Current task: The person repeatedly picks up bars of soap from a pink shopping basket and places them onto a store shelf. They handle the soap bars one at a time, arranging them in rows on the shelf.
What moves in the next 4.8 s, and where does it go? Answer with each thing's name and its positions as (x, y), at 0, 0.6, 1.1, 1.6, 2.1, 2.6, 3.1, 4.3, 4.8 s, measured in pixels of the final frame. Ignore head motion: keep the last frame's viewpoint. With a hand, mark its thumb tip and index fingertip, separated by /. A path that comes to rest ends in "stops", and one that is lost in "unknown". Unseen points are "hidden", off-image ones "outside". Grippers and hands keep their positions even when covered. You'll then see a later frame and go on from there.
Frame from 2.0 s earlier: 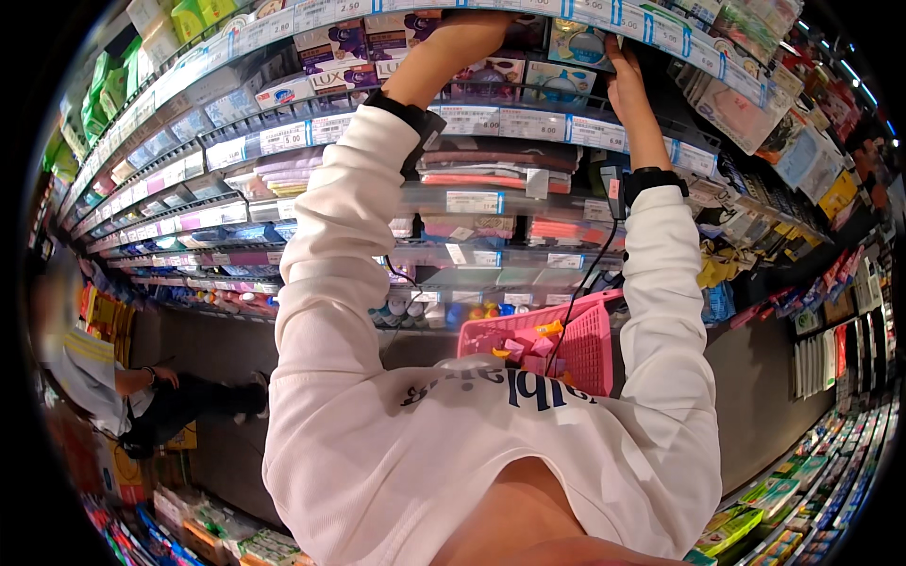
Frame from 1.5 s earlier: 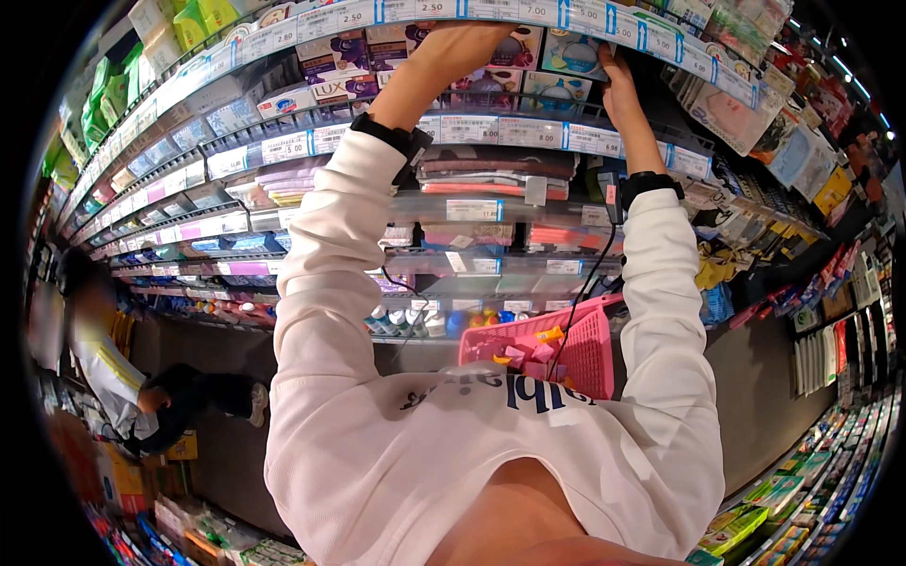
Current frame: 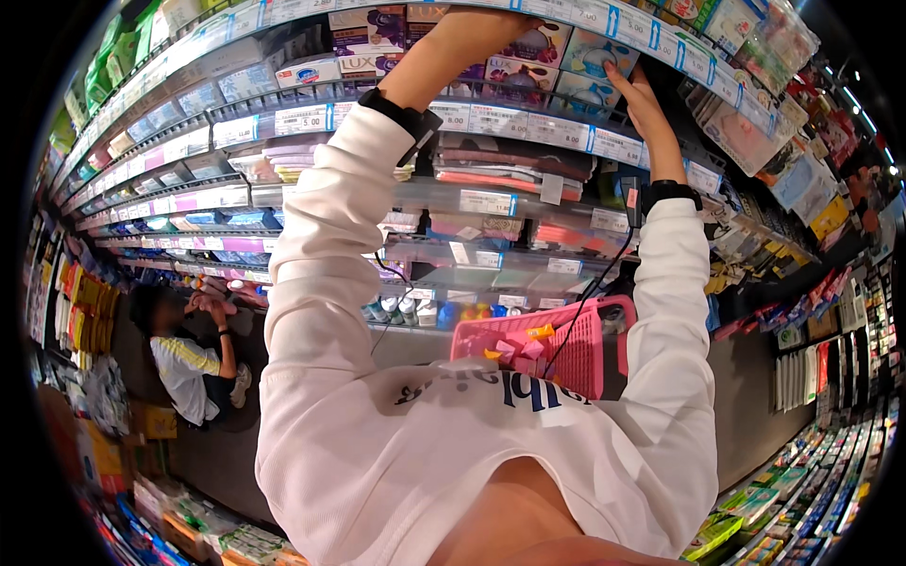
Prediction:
left hand: (532, 24)/(539, 7) (559, 40)/(541, 11) (590, 52)/(581, 14) (508, 172)/(521, 155) (465, 364)/(472, 359) (498, 375)/(499, 374) (493, 374)/(496, 375) (530, 373)/(536, 360) (528, 373)/(534, 361)
right hand: (609, 67)/(614, 47) (637, 56)/(616, 42) (646, 58)/(614, 45) (669, 214)/(685, 184) (529, 389)/(534, 381) (535, 372)/(545, 361) (529, 373)/(543, 361) (522, 383)/(521, 389) (523, 382)/(525, 387)

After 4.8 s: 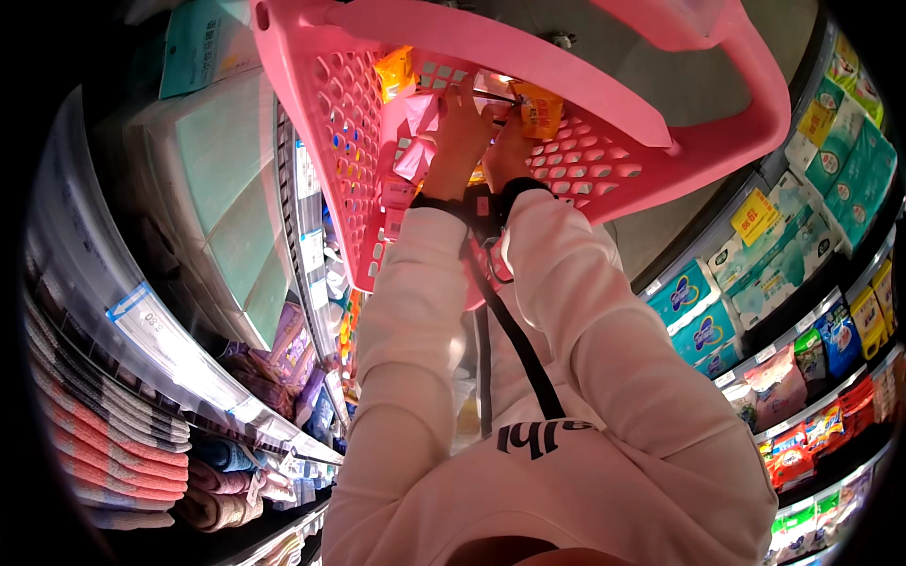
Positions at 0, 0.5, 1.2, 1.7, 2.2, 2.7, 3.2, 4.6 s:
light blue Lux soap box: hidden (505, 138) outside hidden hidden hidden hidden hidden
left hand: (486, 108)/(464, 79) (450, 160)/(443, 136) outside outside unknown
right hand: (500, 113)/(513, 105) (505, 150)/(506, 146) outside unknown

